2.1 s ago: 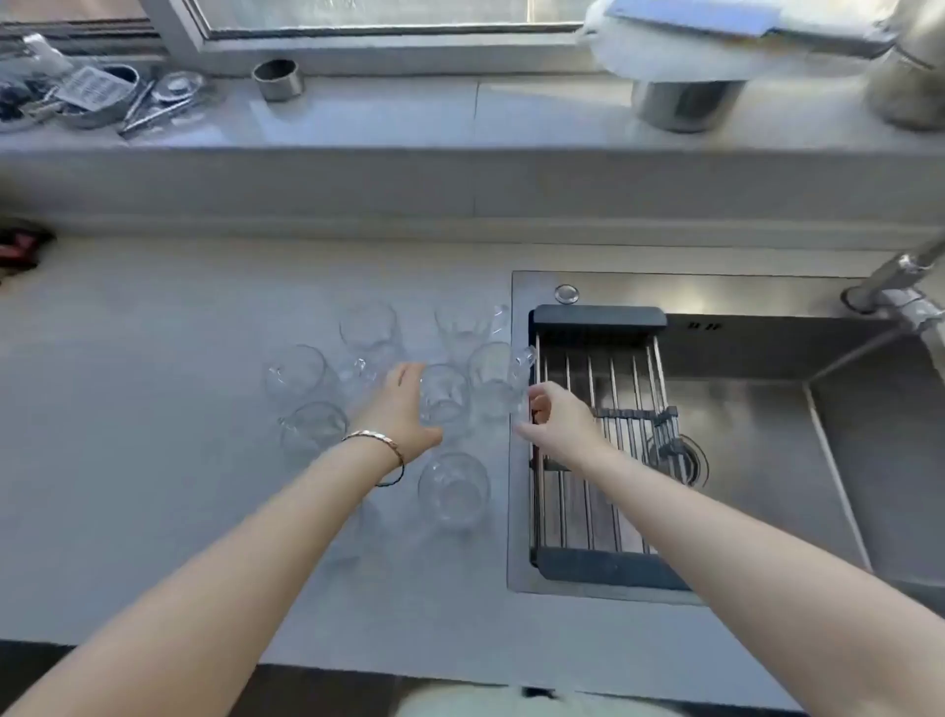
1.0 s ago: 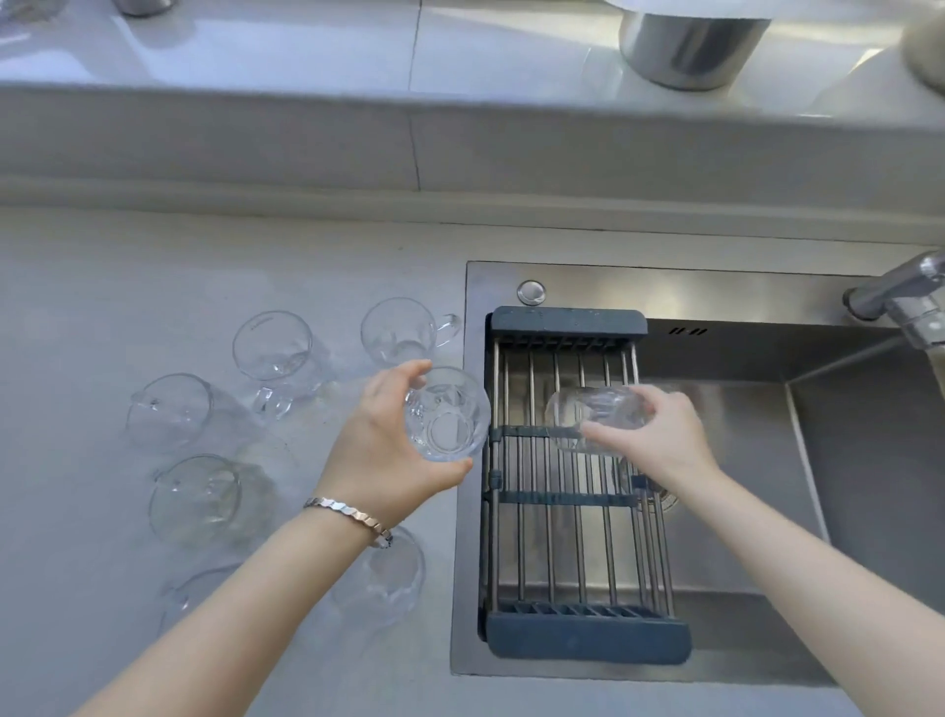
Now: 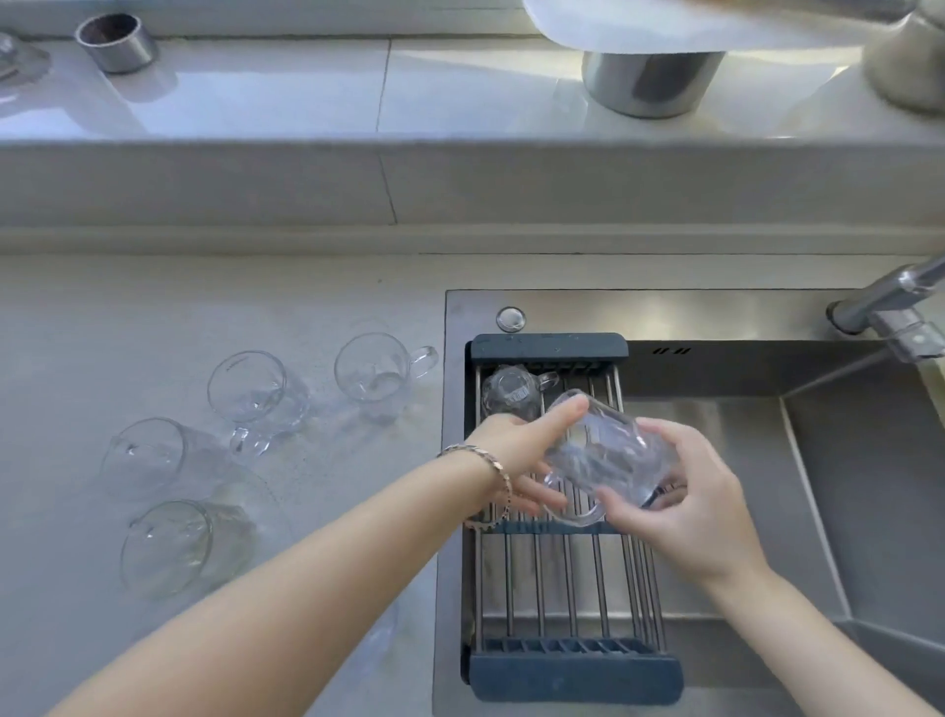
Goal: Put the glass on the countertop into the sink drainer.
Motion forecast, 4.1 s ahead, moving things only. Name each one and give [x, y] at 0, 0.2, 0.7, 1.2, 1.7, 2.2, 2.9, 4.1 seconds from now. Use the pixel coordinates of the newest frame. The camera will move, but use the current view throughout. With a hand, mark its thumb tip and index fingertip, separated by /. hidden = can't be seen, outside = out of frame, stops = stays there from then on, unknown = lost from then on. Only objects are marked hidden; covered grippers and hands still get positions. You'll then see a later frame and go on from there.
small clear glass mug: [608, 452] [598, 425] [583, 390] stops
small clear glass mug: [374, 371] [374, 371] [374, 371] [374, 371] [415, 404] [552, 501] [513, 477] [536, 448]
small clear glass mug: [254, 392] [254, 392] [254, 392] [270, 399] [288, 407] [396, 454] [433, 481] [589, 448]
left hand: [582, 397]/[551, 432] [532, 409]/[531, 354] [505, 410]/[519, 355] [298, 387]/[265, 313] [309, 442]/[273, 363] [421, 500]/[383, 396] [456, 531]/[422, 419] [511, 466]/[551, 410]
right hand: [593, 490]/[621, 420] [580, 426]/[617, 392] [574, 402]/[600, 371] [379, 435]/[433, 365] [378, 449]/[442, 392] [531, 527]/[561, 462] [505, 550]/[525, 454] [594, 474]/[601, 420]

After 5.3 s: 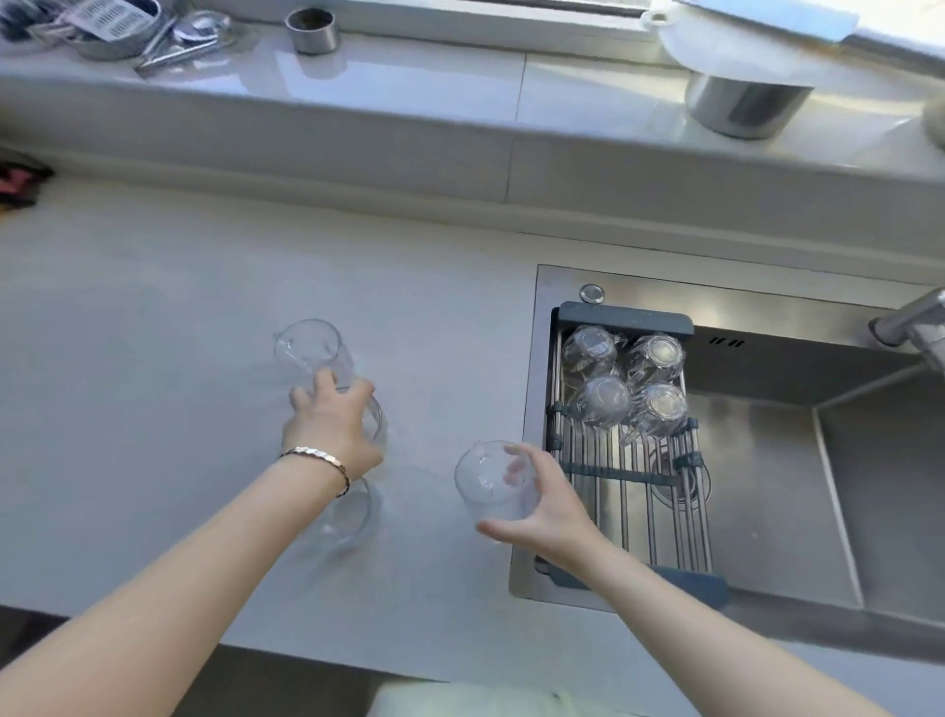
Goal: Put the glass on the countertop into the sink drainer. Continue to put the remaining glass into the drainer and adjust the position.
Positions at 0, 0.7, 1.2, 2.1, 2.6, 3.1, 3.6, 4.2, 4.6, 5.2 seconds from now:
clear faceted glass mug: [496, 482] [617, 501] [598, 455] [612, 455] [600, 454] [587, 453] stops
greenish clear glass mug: [354, 421] [525, 471] [521, 474] [695, 484] [656, 463] stops
large clear glass mug: [338, 512] [338, 512] [338, 512] [338, 512] [338, 512] [338, 512] [335, 511] [680, 529] [595, 522] [599, 523]
large clear glass mug: [313, 352] [313, 352] [313, 352] [313, 352] [313, 352] [313, 352] [314, 355] [465, 462] [502, 519] [531, 523]
left hand: [369, 438]/[369, 390] [536, 495]/[537, 420] [531, 493]/[533, 422] [613, 474]/[630, 421] [604, 473]/[614, 421] [468, 400]/[467, 367] [341, 382]/[287, 319] [491, 500]/[457, 418] [529, 559]/[496, 468] [563, 565]/[527, 471]
right hand: [479, 528]/[497, 450] [612, 464]/[608, 492] [592, 458]/[601, 467] [683, 511]/[696, 448] [633, 473]/[675, 437] [540, 494]/[538, 445] [339, 550]/[352, 467] [657, 574]/[684, 500] [597, 534]/[576, 475] [590, 538]/[600, 493]

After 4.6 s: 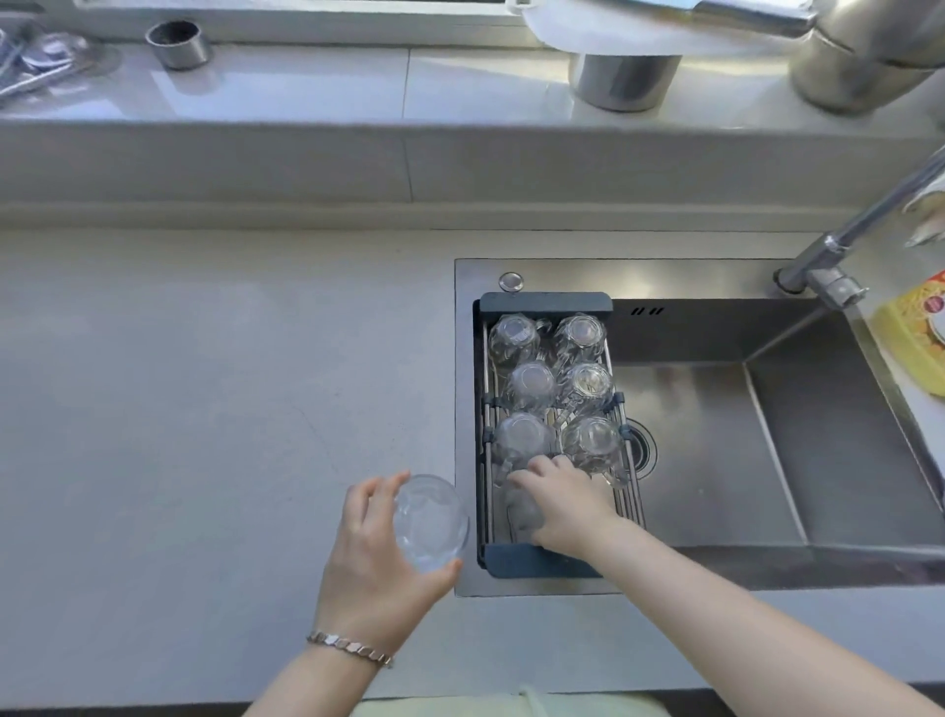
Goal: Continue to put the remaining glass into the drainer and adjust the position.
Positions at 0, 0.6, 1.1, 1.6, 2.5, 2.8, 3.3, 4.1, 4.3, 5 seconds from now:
large clear glass mug: [428, 522] [459, 521] [455, 514] [489, 516] [588, 495] [585, 505] stops
left hand: [456, 558]/[413, 471] [490, 557]/[445, 469] [486, 550]/[441, 462] [516, 527]/[459, 458] [531, 527]/[546, 482] [530, 530]/[547, 483] [511, 346]/[514, 322] [520, 345]/[541, 306] [519, 346]/[540, 307] [509, 349]/[537, 311]
right hand: [536, 519]/[511, 464] [531, 524]/[538, 477] [516, 495]/[539, 465] [518, 561]/[525, 471] [581, 511]/[578, 452] [583, 525]/[571, 473] [589, 339]/[597, 314] [584, 341]/[551, 329] [611, 339]/[577, 322] [563, 317]/[605, 324]

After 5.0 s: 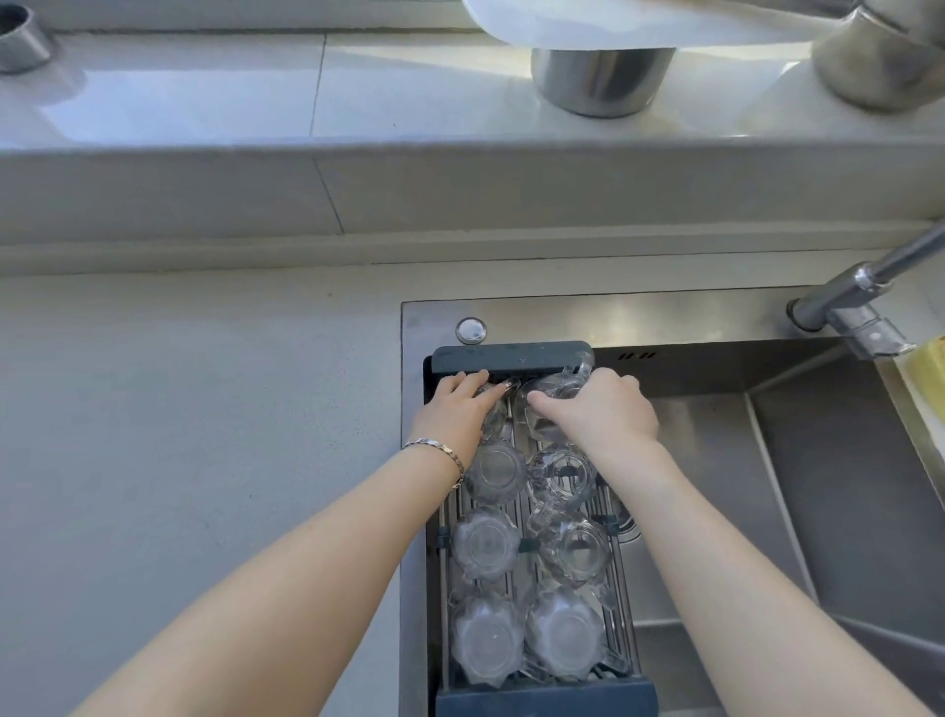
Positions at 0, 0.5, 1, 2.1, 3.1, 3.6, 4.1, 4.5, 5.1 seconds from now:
small clear glass mug: [561, 478] [561, 478] [560, 471] [576, 462] [554, 481] [547, 478] [545, 468] stops
left hand: [469, 420]/[502, 370] [473, 419]/[501, 370] [480, 422]/[502, 372] [495, 498]/[488, 430] [498, 497]/[487, 424] [488, 492]/[493, 427] [488, 494]/[491, 432] [472, 415]/[484, 374] [491, 586]/[523, 531]
right hand: [531, 389]/[585, 390] [523, 381]/[566, 406] [553, 435]/[575, 401] [568, 502]/[576, 412] [560, 504]/[574, 438] [522, 498]/[562, 437] [518, 493]/[557, 425] [543, 408]/[564, 376] [545, 566]/[582, 500]

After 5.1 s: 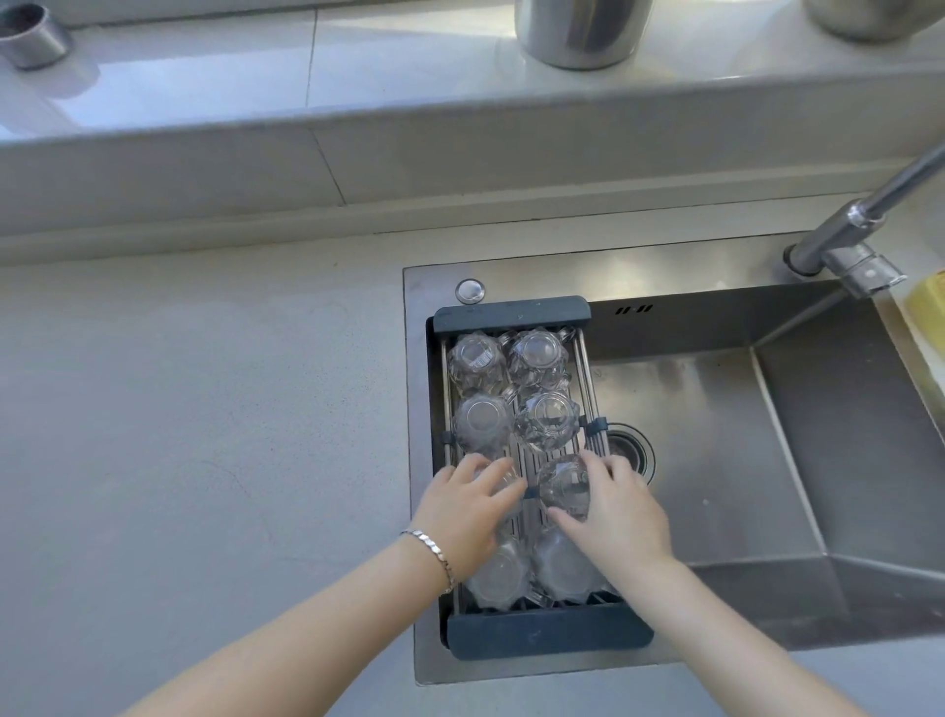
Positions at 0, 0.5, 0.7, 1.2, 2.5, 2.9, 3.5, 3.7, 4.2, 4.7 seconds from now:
clear faceted glass mug: [496, 492] [514, 480] [513, 470] [495, 489] stops
greenish clear glass mug: [565, 486] [601, 485] [636, 493] [612, 506] [559, 484] stops
large clear glass mug: [567, 565] [567, 565] [567, 565] [567, 565] [567, 565] [561, 555] [652, 558] [603, 579] [569, 564] [566, 554]
left hand: [495, 521]/[524, 473] [506, 512]/[519, 456] [528, 482]/[485, 447] [500, 464]/[475, 459] [511, 507]/[485, 445] [485, 582]/[535, 541] [504, 597]/[506, 524] [513, 595]/[505, 531] [515, 585]/[504, 522] [517, 588]/[509, 511]
right hand: [545, 502]/[580, 443] [583, 517]/[601, 429] [626, 532]/[630, 438] [618, 537]/[590, 457] [560, 515]/[596, 464] [527, 577]/[575, 515] [630, 610]/[655, 515] [605, 631]/[582, 528] [572, 601]/[578, 519] [542, 589]/[585, 524]

